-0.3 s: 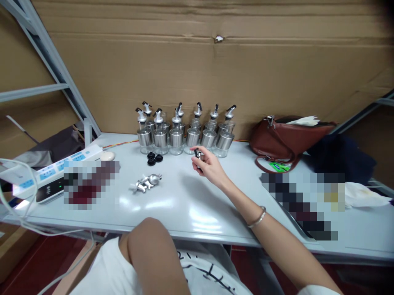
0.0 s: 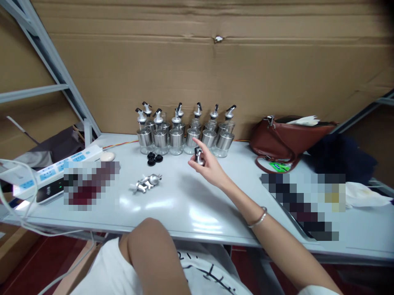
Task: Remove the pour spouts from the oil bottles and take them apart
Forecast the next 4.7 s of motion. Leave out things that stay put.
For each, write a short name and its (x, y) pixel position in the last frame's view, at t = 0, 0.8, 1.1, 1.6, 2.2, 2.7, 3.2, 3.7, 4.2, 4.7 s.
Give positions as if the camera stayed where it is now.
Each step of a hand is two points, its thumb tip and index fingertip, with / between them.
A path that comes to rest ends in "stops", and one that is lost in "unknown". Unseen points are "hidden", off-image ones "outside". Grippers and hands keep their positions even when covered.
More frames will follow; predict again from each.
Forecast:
silver pour spout body: (199, 157) (198, 159) (201, 157) (209, 154) (211, 152) (210, 152) (216, 151) (221, 162) (220, 159) (217, 156)
black spout lever: (196, 153) (194, 157) hidden hidden hidden hidden (213, 150) hidden hidden hidden
right hand: (191, 161)/(191, 141) (196, 163)/(191, 152) (197, 155)/(197, 147) (211, 142)/(207, 151) (214, 143)/(214, 156) (208, 148)/(210, 150) (211, 152)/(211, 152) (222, 165)/(225, 168) (215, 164)/(223, 167) (214, 159)/(219, 163)

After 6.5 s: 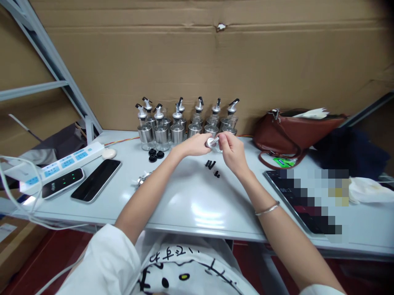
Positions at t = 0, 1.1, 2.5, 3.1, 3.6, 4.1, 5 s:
silver pour spout body: (212, 143) (207, 145) (220, 141) hidden hidden hidden (211, 150)
small black spout cap: hidden hidden hidden (218, 159) (216, 171) (215, 176) (215, 178)
left hand: (208, 150)/(212, 146) (210, 140)/(204, 140) (213, 140)/(207, 147) (210, 141)/(205, 145) (204, 148)/(200, 148) (201, 148)/(197, 147) (211, 180)/(207, 178)
right hand: (221, 133)/(217, 144) (201, 148)/(206, 145) (213, 144)/(216, 141) (219, 161)/(218, 162) (223, 175)/(215, 174) (223, 177)/(212, 177) (206, 154)/(208, 156)

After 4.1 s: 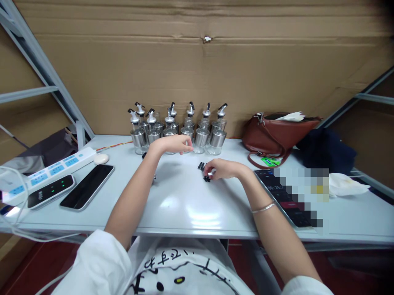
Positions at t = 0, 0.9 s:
left hand: (193, 151)/(189, 150) (202, 181)/(199, 179)
right hand: (215, 178)/(205, 178) (198, 156)/(200, 158)

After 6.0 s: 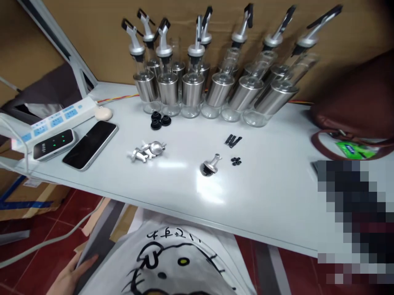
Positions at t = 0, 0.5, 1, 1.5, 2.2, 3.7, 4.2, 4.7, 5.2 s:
silver pour spout body: (211, 165) (211, 165) (213, 163) (224, 190) (205, 185) (210, 195) (144, 155) (205, 188) (204, 188)
black ribbed rubber stopper: (206, 170) (206, 170) (210, 182) (214, 197) (209, 185) (217, 191) (155, 151) (214, 184) (214, 185)
left hand: (91, 249)/(92, 254) (166, 218)/(174, 213) (206, 179)/(220, 168) (210, 208)/(223, 187) (209, 197)/(203, 184) (205, 202)/(198, 197) (147, 154)/(149, 178) (198, 185)/(200, 199) (197, 186)/(200, 198)

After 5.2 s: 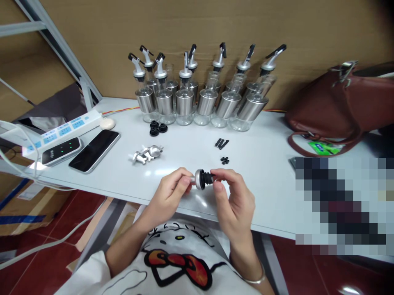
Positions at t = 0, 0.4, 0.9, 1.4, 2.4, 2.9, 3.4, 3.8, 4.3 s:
silver pour spout body: (196, 179) (200, 178) (201, 184) (210, 191) (213, 210) (208, 194) (204, 190) (204, 192) (201, 195)
black ribbed rubber stopper: (206, 179) (209, 179) (210, 184) (219, 191) (221, 213) (217, 195) (211, 189) (212, 192) (210, 196)
left hand: (190, 175)/(194, 188) (196, 183)/(199, 176) (197, 187)/(200, 181) (209, 200)/(210, 187) (204, 199)/(198, 213) (207, 202)/(202, 197) (200, 191)/(201, 182) (203, 197)/(200, 184) (198, 202)/(190, 190)
right hand: (214, 181)/(210, 174) (211, 179)/(208, 175) (212, 178)/(205, 186) (221, 177)/(224, 201) (228, 212)/(222, 217) (221, 180)/(218, 202) (212, 179)/(212, 198) (214, 180)/(214, 200) (209, 184)/(209, 203)

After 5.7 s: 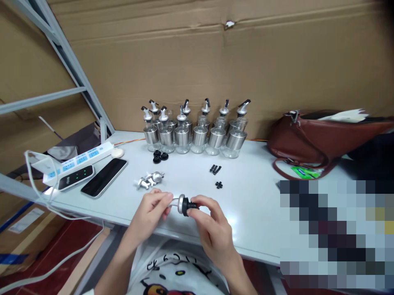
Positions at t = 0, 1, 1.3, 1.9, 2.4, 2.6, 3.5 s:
silver pour spout body: (179, 203) (162, 185) (167, 170) (162, 173) (162, 183) (160, 181) (146, 173)
black ribbed rubber stopper: (188, 206) (191, 197) (187, 200) (184, 203) (186, 201) (186, 200) (189, 203)
left hand: (172, 193)/(166, 218) (164, 193)/(166, 183) (164, 191)/(165, 187) (168, 181)/(167, 172) (169, 188)/(167, 184) (168, 192)/(171, 191) (182, 203)/(184, 209)
right hand: (202, 215)/(185, 214) (198, 202)/(195, 196) (196, 204)/(189, 203) (192, 207)/(185, 206) (195, 206)/(187, 204) (197, 205)/(188, 201) (198, 207)/(193, 205)

